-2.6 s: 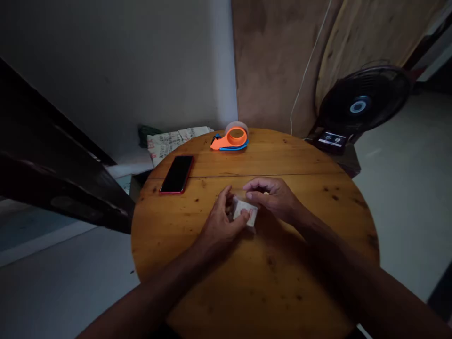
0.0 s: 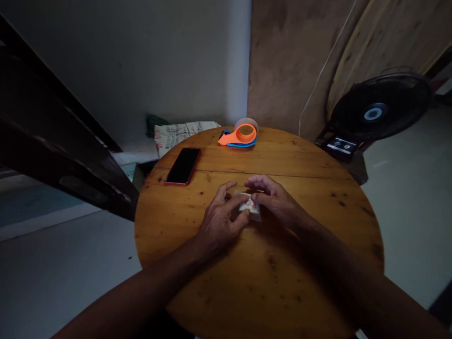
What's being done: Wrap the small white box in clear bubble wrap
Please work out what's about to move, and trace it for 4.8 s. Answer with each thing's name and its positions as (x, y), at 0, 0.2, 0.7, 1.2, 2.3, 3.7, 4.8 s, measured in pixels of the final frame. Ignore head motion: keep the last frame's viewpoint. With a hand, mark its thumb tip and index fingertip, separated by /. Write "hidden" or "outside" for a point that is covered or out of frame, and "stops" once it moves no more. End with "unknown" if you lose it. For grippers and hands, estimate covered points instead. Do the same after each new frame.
left hand: (244, 212)/(251, 200) (243, 212)/(251, 200) (244, 212)/(251, 201) (245, 211)/(250, 201) (245, 211)/(250, 204) (228, 200)/(233, 194) (237, 203)/(242, 202)
right hand: (252, 197)/(248, 183) (253, 198)/(248, 184) (256, 199)/(249, 183) (256, 199)/(250, 182) (253, 199)/(247, 182) (261, 188)/(258, 181) (250, 202)/(249, 198)

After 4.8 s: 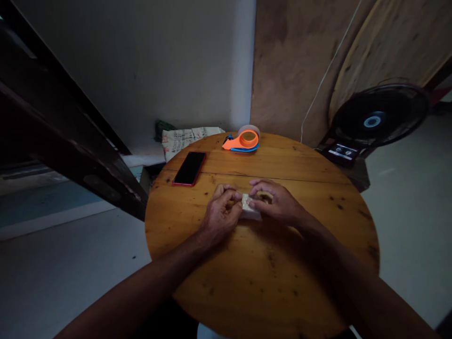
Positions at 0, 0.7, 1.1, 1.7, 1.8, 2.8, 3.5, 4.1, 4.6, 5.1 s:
small white box: (251, 206) (251, 206) (251, 206) (251, 206) (251, 206) (251, 205) (252, 209) (253, 223) (255, 216) (254, 213)
clear bubble wrap sheet: (251, 208) (251, 208) (251, 208) (251, 208) (251, 207) (251, 206) (251, 201) (255, 207) (256, 202) (255, 200)
left hand: (239, 203)/(244, 201) (239, 204)/(244, 203) (240, 204)/(244, 204) (240, 204)/(243, 203) (239, 204)/(243, 203) (246, 212)/(247, 192) (248, 215)/(247, 201) (244, 204)/(249, 200) (249, 207)/(248, 194) (247, 202)/(245, 189)
right hand: (252, 202)/(251, 198) (252, 198)/(249, 198) (253, 198)/(252, 197) (255, 198)/(254, 195) (258, 195)/(256, 185) (259, 189)/(252, 185) (260, 185)/(251, 184) (272, 179)/(264, 170) (275, 178)/(273, 168) (272, 190)/(269, 193)

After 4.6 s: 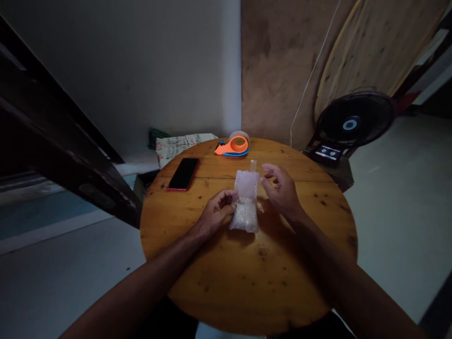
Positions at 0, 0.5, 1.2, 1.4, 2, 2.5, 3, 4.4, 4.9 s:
clear bubble wrap sheet: (246, 202) (246, 201) (249, 201) (247, 200) (246, 199) (242, 198) (245, 198) (244, 214) (243, 216)
left hand: (239, 207)/(238, 195) (237, 202)/(236, 191) (235, 208)/(236, 193) (228, 201)/(227, 199) (225, 196)/(227, 194) (215, 190)/(212, 182) (240, 211)/(238, 200) (252, 252)/(239, 197) (250, 253)/(232, 197)
right hand: (262, 179)/(260, 170) (260, 190)/(259, 194) (262, 191)/(259, 182) (266, 191)/(262, 179) (264, 184)/(262, 184) (270, 187)/(269, 188) (270, 188)/(269, 188) (271, 187)/(269, 184) (271, 188)/(267, 189)

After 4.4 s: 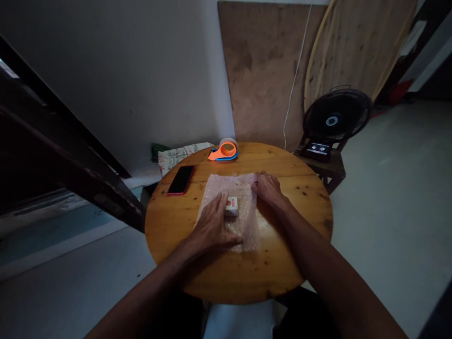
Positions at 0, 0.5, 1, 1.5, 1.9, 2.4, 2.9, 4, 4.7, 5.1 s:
small white box: (231, 205) (231, 205) (231, 205) (230, 205) (264, 194) (279, 204) stops
clear bubble wrap sheet: (233, 209) (232, 210) (230, 206) (219, 206) (226, 205) (213, 210) (223, 201) (223, 213) stops
right hand: (256, 184)/(255, 181) (256, 184)/(253, 186) (258, 191)/(254, 191) (231, 213)/(235, 196) (264, 199)/(270, 194) (212, 224)/(211, 216) (218, 198)/(223, 193) (238, 214)/(239, 198) (238, 213)/(240, 197) (235, 214)/(239, 199)

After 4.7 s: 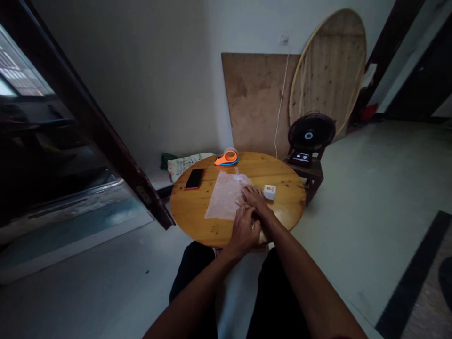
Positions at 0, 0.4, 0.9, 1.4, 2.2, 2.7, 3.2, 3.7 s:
left hand: (256, 221)/(257, 209) (239, 210)/(246, 202) (238, 215)/(232, 200) (240, 218)/(239, 203) (241, 221)/(240, 203) unknown
right hand: (241, 199)/(242, 189) (239, 199)/(241, 190) (245, 195)/(244, 190) (245, 194)/(243, 189) (245, 194)/(244, 192) (246, 194)/(243, 194) (251, 192)/(247, 186) (268, 191)/(270, 185)

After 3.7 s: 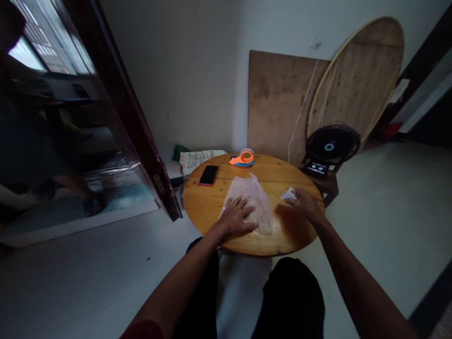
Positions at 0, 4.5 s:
small white box: (290, 196) (252, 200)
left hand: (257, 227)/(255, 209) (238, 215)/(240, 216)
right hand: (287, 199)/(289, 194) (252, 206)/(251, 203)

